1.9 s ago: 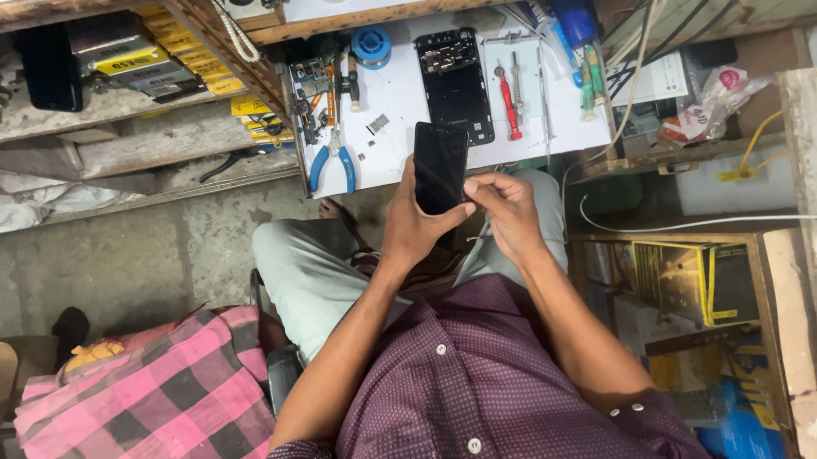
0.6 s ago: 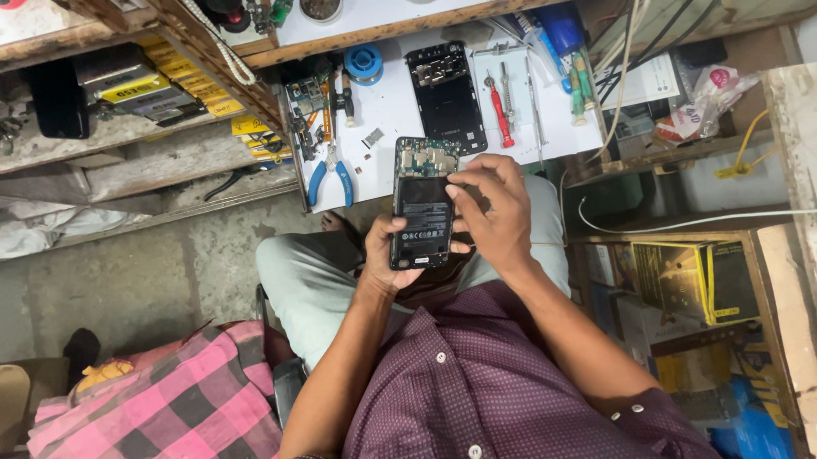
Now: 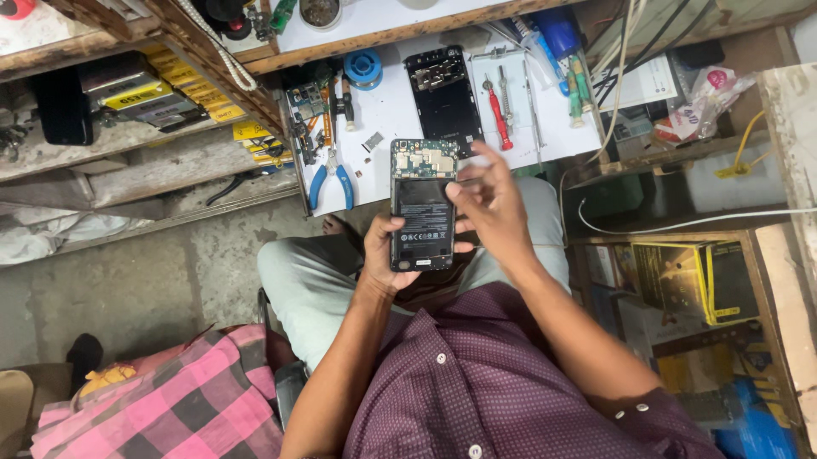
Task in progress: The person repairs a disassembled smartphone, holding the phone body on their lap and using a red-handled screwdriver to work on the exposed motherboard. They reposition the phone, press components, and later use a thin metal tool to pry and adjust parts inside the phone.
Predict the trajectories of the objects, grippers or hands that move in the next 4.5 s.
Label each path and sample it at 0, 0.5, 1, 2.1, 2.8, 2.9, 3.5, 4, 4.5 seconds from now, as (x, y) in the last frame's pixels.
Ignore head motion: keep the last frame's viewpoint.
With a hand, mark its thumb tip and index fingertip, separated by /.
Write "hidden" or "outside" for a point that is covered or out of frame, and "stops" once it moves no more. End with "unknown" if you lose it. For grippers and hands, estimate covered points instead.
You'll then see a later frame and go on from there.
opened black smartphone: (423, 205) (439, 209) (435, 207) (434, 170) (434, 174) (434, 175) (413, 184) (420, 179) (433, 173)
left hand: (399, 223)/(443, 197) (434, 212)/(430, 187) (405, 197)/(409, 182) (408, 194)/(401, 183) (408, 197)/(402, 186) (408, 201)/(402, 188) (386, 182)/(383, 160) (393, 175)/(379, 144) (402, 156)/(377, 143)
right hand: (450, 192)/(471, 151) (454, 197)/(450, 175) (446, 196)/(443, 173) (419, 190)/(420, 184) (419, 194)/(419, 186) (418, 195)/(420, 187) (449, 177)/(462, 146) (444, 192)/(441, 172) (456, 189)/(454, 166)

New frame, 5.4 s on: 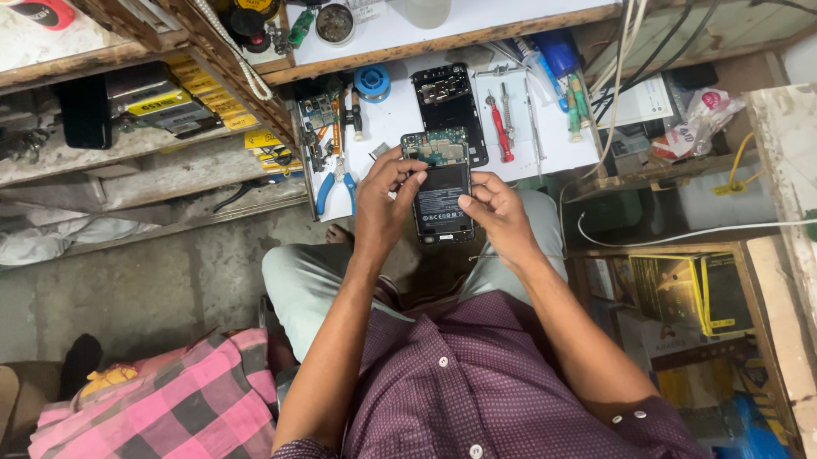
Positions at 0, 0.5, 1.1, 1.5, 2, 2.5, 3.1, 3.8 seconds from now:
opened black smartphone: (438, 185) (436, 187) (444, 205) (446, 209) (444, 209) (445, 208) (436, 215) (429, 197)
left hand: (423, 177)/(420, 166) (416, 189)/(427, 173) (424, 200)/(435, 185) (425, 200)/(425, 179) (420, 190)/(418, 168) (422, 191)/(420, 168) (412, 195)/(411, 175) (410, 171)/(408, 147)
right hand: (461, 200)/(459, 179) (460, 202)/(457, 181) (452, 206)/(451, 170) (453, 210)/(445, 185) (452, 211)/(444, 191) (455, 211)/(447, 194) (443, 213)/(435, 198) (430, 192)/(423, 175)

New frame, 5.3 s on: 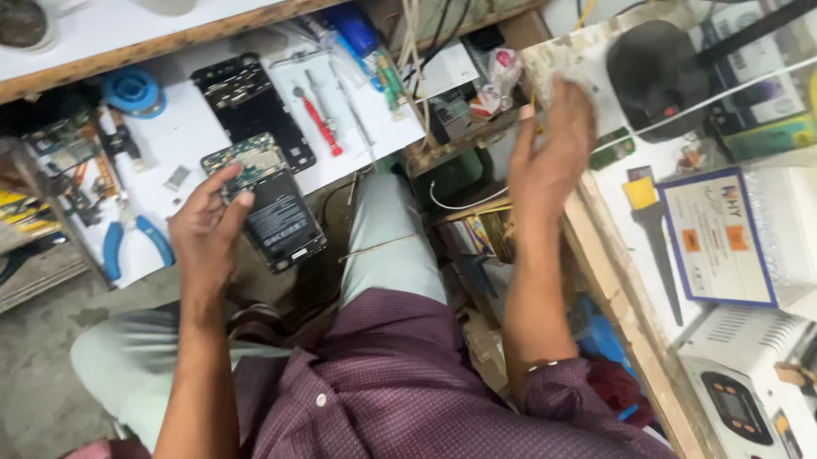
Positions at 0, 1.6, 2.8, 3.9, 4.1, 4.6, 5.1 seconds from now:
left hand: (249, 198)/(236, 167) (235, 191)/(221, 157) (253, 192)/(235, 157) (250, 202)/(227, 160) stops

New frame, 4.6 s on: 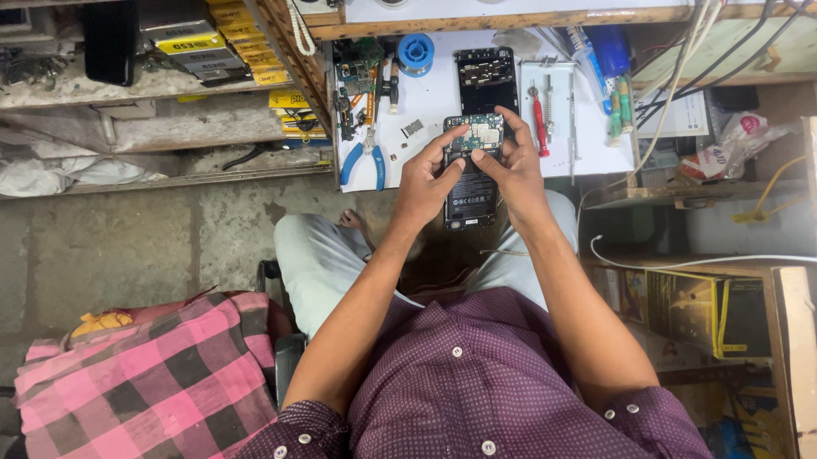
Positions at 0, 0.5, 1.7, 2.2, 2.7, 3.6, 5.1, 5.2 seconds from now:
left hand: (462, 164)/(465, 125) (464, 158)/(467, 124) (462, 156)/(467, 123) (460, 159)/(445, 104) (460, 155)/(444, 107) (462, 150)/(454, 118) (448, 141)/(432, 110) (457, 156)/(448, 118)
right hand: (473, 152)/(496, 105) (474, 151)/(498, 102) (473, 153)/(498, 103) (476, 145)/(498, 104) (474, 144)/(495, 107) (473, 144)/(494, 109) (490, 175)/(486, 151) (492, 174)/(483, 152)

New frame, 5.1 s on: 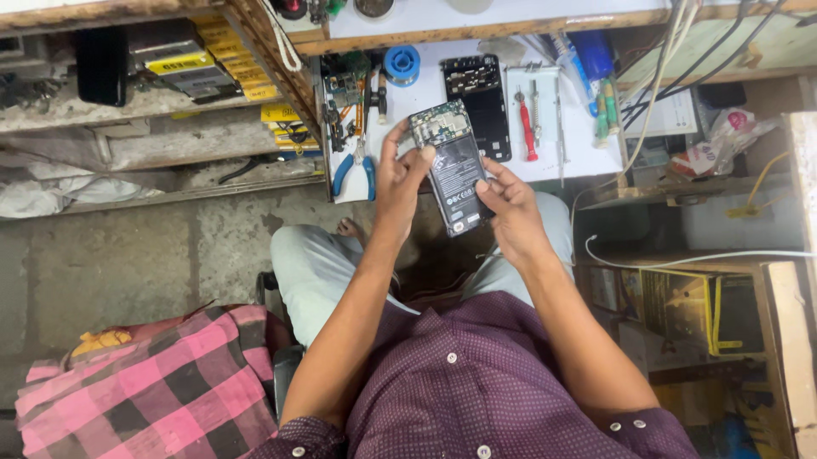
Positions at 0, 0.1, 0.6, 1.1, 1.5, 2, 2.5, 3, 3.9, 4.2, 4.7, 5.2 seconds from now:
opened black smartphone: (452, 167) (455, 166) (444, 178) (464, 184) (462, 178) (465, 178) (468, 178) (468, 181) (470, 181) (467, 186) (471, 182) (471, 175)
left hand: (431, 151)/(415, 120) (441, 166)/(432, 127) (453, 195)/(459, 144) (476, 207)/(451, 149) (485, 207)/(444, 141) (491, 206)/(443, 136) (495, 206)/(445, 136) (495, 210)/(445, 139) (499, 210)/(447, 138) (494, 217)/(444, 145) stops
right hand: (477, 184)/(473, 159) (478, 183)/(469, 160) (473, 190)/(469, 188) (487, 188)/(481, 159) (492, 183)/(483, 167) (497, 180)/(488, 172) (496, 180)/(490, 171) (496, 183)/(490, 173) (499, 183)/(493, 174) (496, 189)/(488, 180) (496, 186)/(490, 177) (497, 182)/(493, 173)

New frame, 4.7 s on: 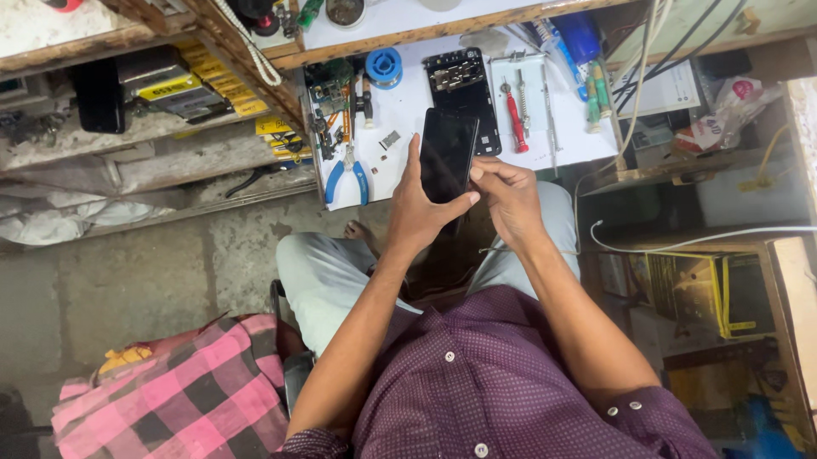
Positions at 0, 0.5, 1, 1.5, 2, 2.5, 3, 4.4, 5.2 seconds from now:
opened black smartphone: (447, 164) (446, 158) (442, 157) (443, 134) (435, 118) stops
left hand: (474, 198)/(411, 133) (474, 192)/(414, 133) (458, 173)/(406, 132) (415, 130)/(425, 115) (409, 113)/(420, 101) (405, 114)/(416, 104) stops
right hand: (472, 166)/(466, 157) (473, 161)/(468, 152) (467, 160)/(462, 137) (466, 129)/(457, 107) (456, 106)/(450, 84) stops

